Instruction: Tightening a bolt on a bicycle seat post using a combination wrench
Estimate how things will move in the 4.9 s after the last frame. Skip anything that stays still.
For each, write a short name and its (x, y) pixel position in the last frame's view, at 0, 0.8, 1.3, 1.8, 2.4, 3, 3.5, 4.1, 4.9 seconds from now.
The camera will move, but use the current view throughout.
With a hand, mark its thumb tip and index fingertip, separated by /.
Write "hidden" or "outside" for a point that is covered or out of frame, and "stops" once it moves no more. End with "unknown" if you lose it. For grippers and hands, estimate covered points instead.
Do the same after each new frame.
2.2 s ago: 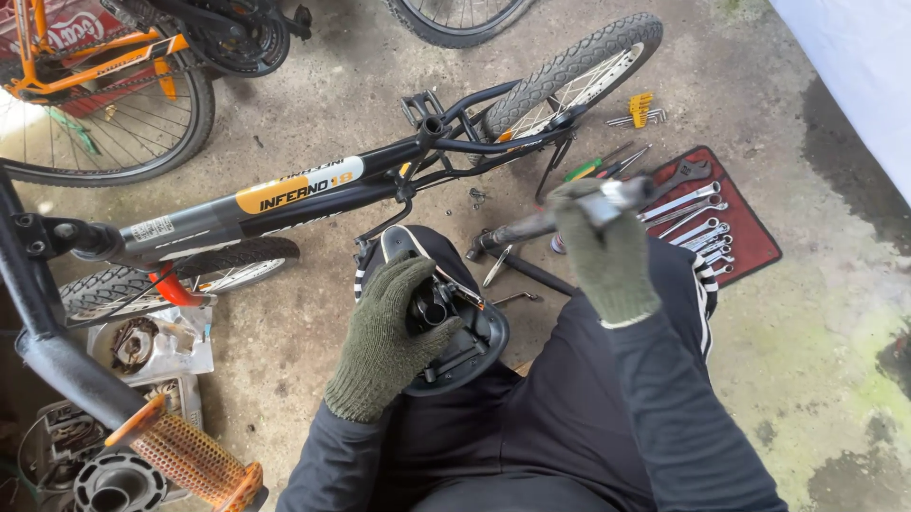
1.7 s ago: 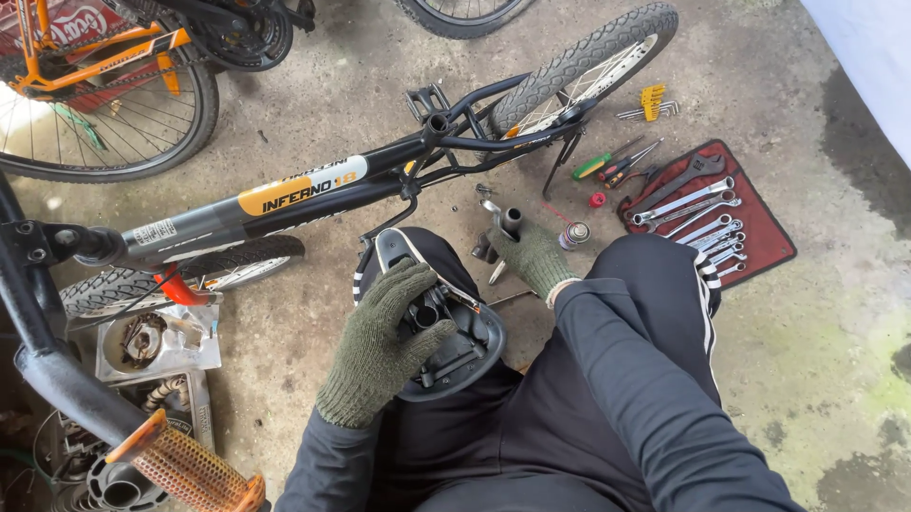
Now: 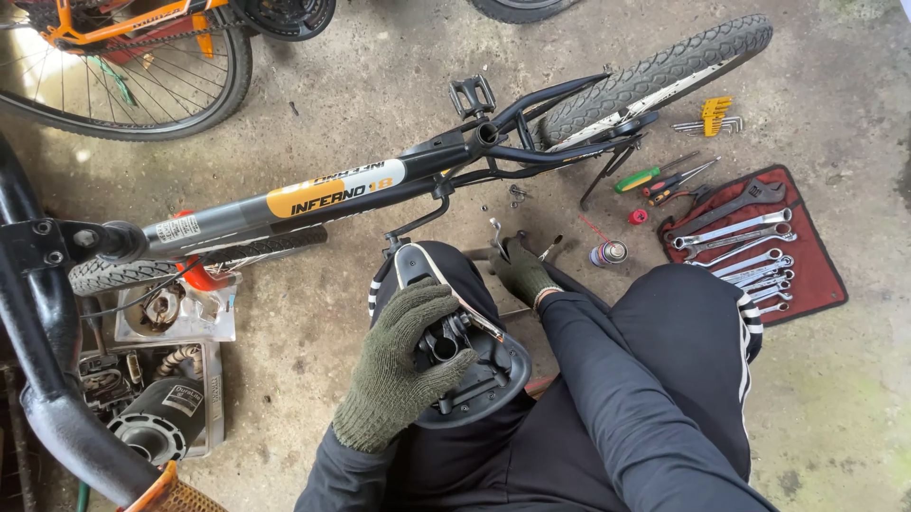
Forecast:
black bicycle saddle: (458, 347) (469, 353) (481, 345) (480, 346) (468, 350) (467, 356) (483, 360) (486, 367) (476, 362)
silver offset ring wrench: (503, 249) (562, 218) (646, 316) (602, 340) (558, 406) (621, 384) (635, 345) (568, 270) (564, 420)
left hand: (470, 361)/(457, 302) (480, 355)/(459, 297) (495, 345)/(469, 290) (497, 346)/(476, 292) (491, 346)/(470, 292) (477, 358)/(463, 299) (498, 393)/(494, 333) (515, 405)/(512, 355) (487, 376)/(484, 322)
right hand: (493, 255)/(483, 252) (560, 205)/(560, 197) (669, 304)/(637, 279) (598, 331)/(589, 313) (508, 398)/(520, 365) (582, 372)/(575, 370) (589, 319)/(587, 324) (540, 260)/(533, 257) (523, 396)/(520, 361)

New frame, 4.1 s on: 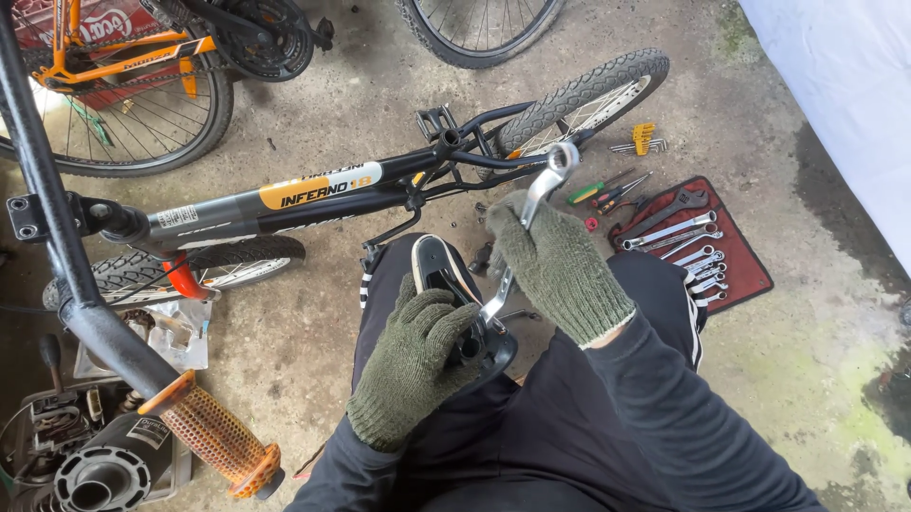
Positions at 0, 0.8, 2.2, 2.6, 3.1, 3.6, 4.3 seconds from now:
silver offset ring wrench: (522, 232) (531, 371) (514, 222) (498, 222) (467, 227) (538, 354) (539, 368)
left hand: (487, 359)/(481, 309) (461, 339)/(456, 290) (471, 339)/(461, 286) (473, 340)/(459, 285) (472, 338)/(457, 284) (472, 329)/(457, 284) (473, 329)/(461, 282)
right hand: (499, 223)/(494, 226) (494, 357)/(489, 321) (484, 227)/(500, 228) (467, 225)/(494, 254) (437, 231)/(464, 249) (482, 327)/(491, 320) (503, 346)/(500, 322)

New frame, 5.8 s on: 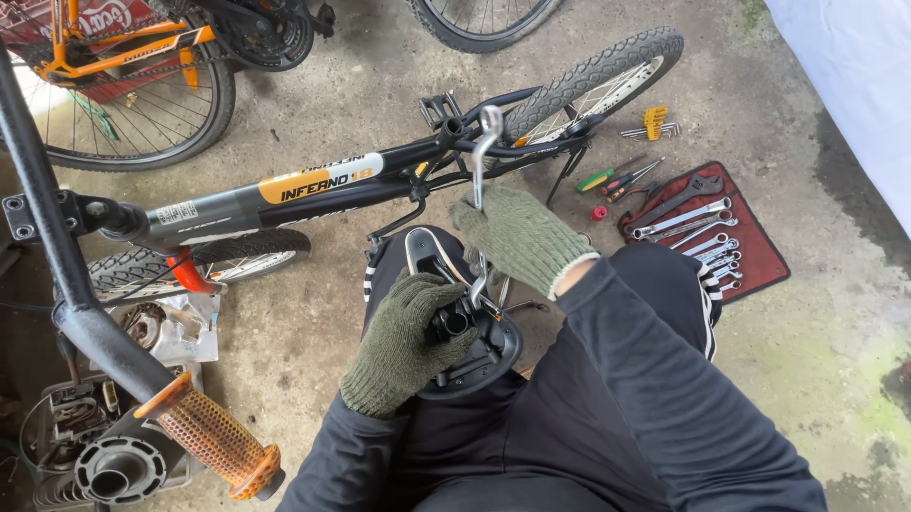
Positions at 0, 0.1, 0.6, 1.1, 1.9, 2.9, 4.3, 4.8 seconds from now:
silver offset ring wrench: (478, 210) (475, 211) (546, 352) (581, 339) (499, 209) (538, 365) (526, 222) (476, 203)
left hand: (472, 339)/(462, 295) (471, 340)/(461, 295) (476, 318)/(458, 265) (479, 323)/(462, 272) (477, 334)/(463, 274) (476, 328)/(459, 277) (477, 327)/(462, 275) (472, 335)/(462, 275)
right hand: (450, 219)/(464, 226) (447, 215)/(462, 224) (500, 331)/(479, 301) (535, 307)/(520, 306) (474, 215)/(492, 258) (482, 330)/(485, 314) (480, 235)/(503, 260) (452, 212)/(479, 247)

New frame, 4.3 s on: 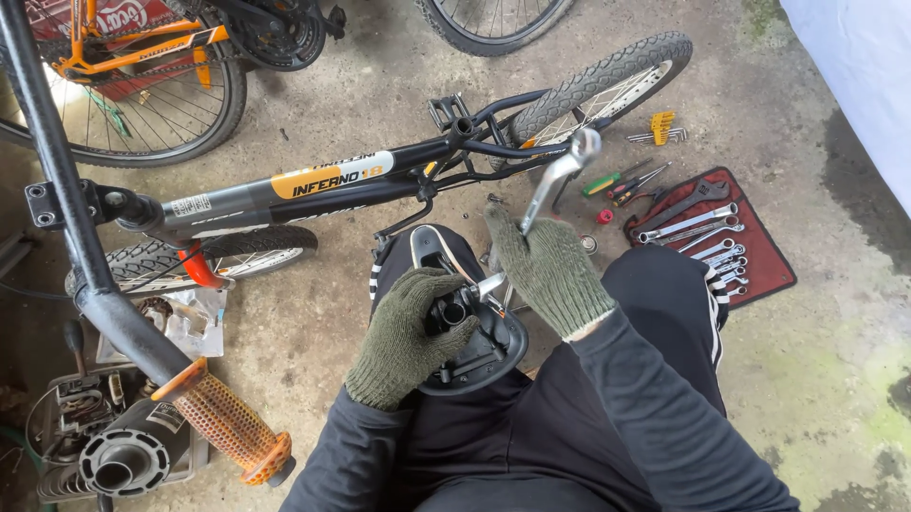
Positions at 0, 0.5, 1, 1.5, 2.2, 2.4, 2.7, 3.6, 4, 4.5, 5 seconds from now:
silver offset ring wrench: (528, 220) (479, 203) (552, 324) (574, 347) (529, 211) (496, 201) (471, 201) (554, 358) (593, 310) (510, 209) (482, 201)
right hand: (482, 234)/(505, 259) (455, 211)/(482, 247) (487, 284)/(494, 275) (533, 307)/(522, 294) (485, 210)/(496, 258) (461, 218)/(488, 251) (453, 233)/(486, 252) (527, 318)/(520, 300) (541, 285)/(534, 303) (481, 243)/(508, 248) (470, 216)/(489, 225)

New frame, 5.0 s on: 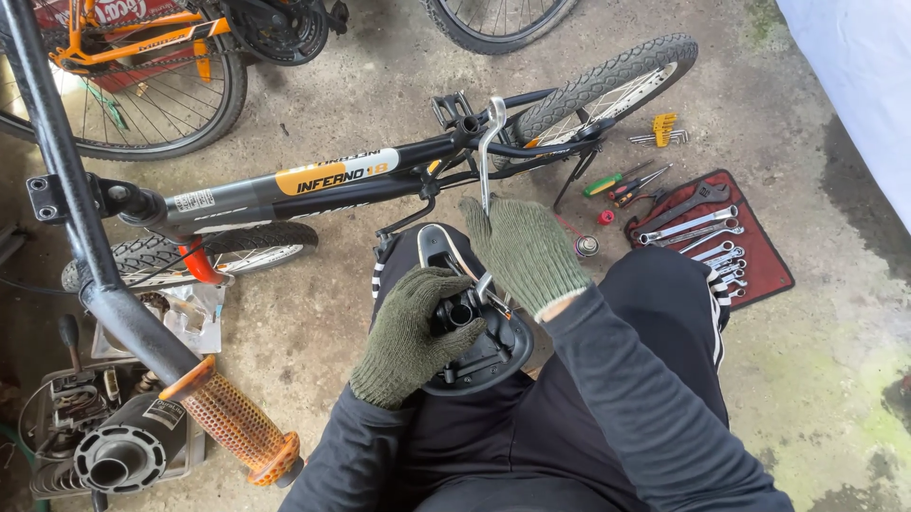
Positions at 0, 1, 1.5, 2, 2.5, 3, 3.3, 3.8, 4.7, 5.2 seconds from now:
silver offset ring wrench: (485, 202) (602, 340) (550, 233) (493, 205) (499, 209) (537, 229) (541, 219) (513, 213) (549, 302) (573, 364)
right hand: (474, 217)/(492, 226) (552, 309)/(542, 316) (509, 217)/(515, 277) (465, 215)/(496, 242) (477, 222)/(501, 252) (510, 237)/(519, 259) (510, 231)/(518, 249) (491, 242)/(507, 246) (486, 302)/(502, 273) (535, 331)/(524, 308)

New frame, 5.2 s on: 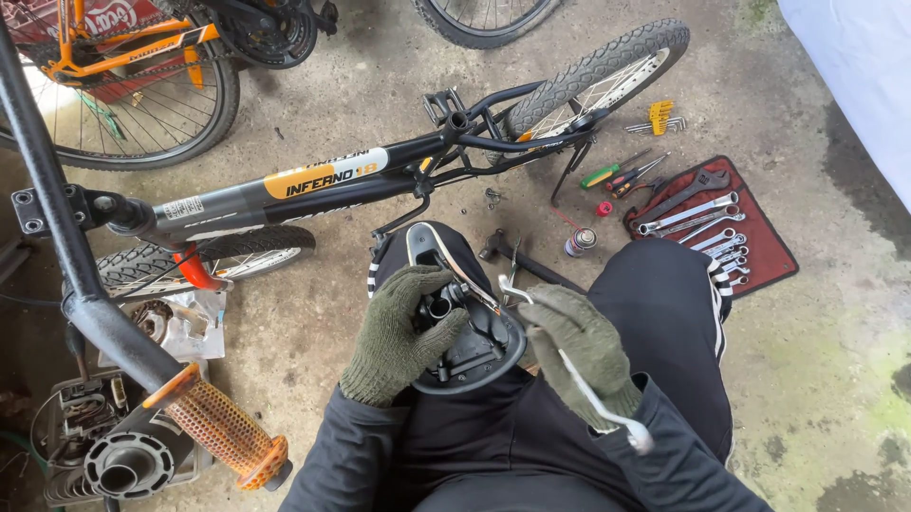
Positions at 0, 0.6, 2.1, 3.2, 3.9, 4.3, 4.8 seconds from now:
silver offset ring wrench: (567, 361) (560, 258) (540, 383) (534, 216) (474, 208) (463, 218) (530, 375)
left hand: (473, 316)/(453, 265) (473, 316)/(456, 266) (470, 335)/(460, 291) (475, 327)/(463, 271) (465, 321)/(453, 267) (465, 332)/(461, 272) (471, 328)/(457, 279)
right hand: (527, 329)/(516, 307) (521, 243)/(511, 271) (503, 357)/(497, 351) (509, 201)/(509, 210) (444, 213)/(463, 215) (444, 219)/(450, 223) (490, 342)/(486, 335)

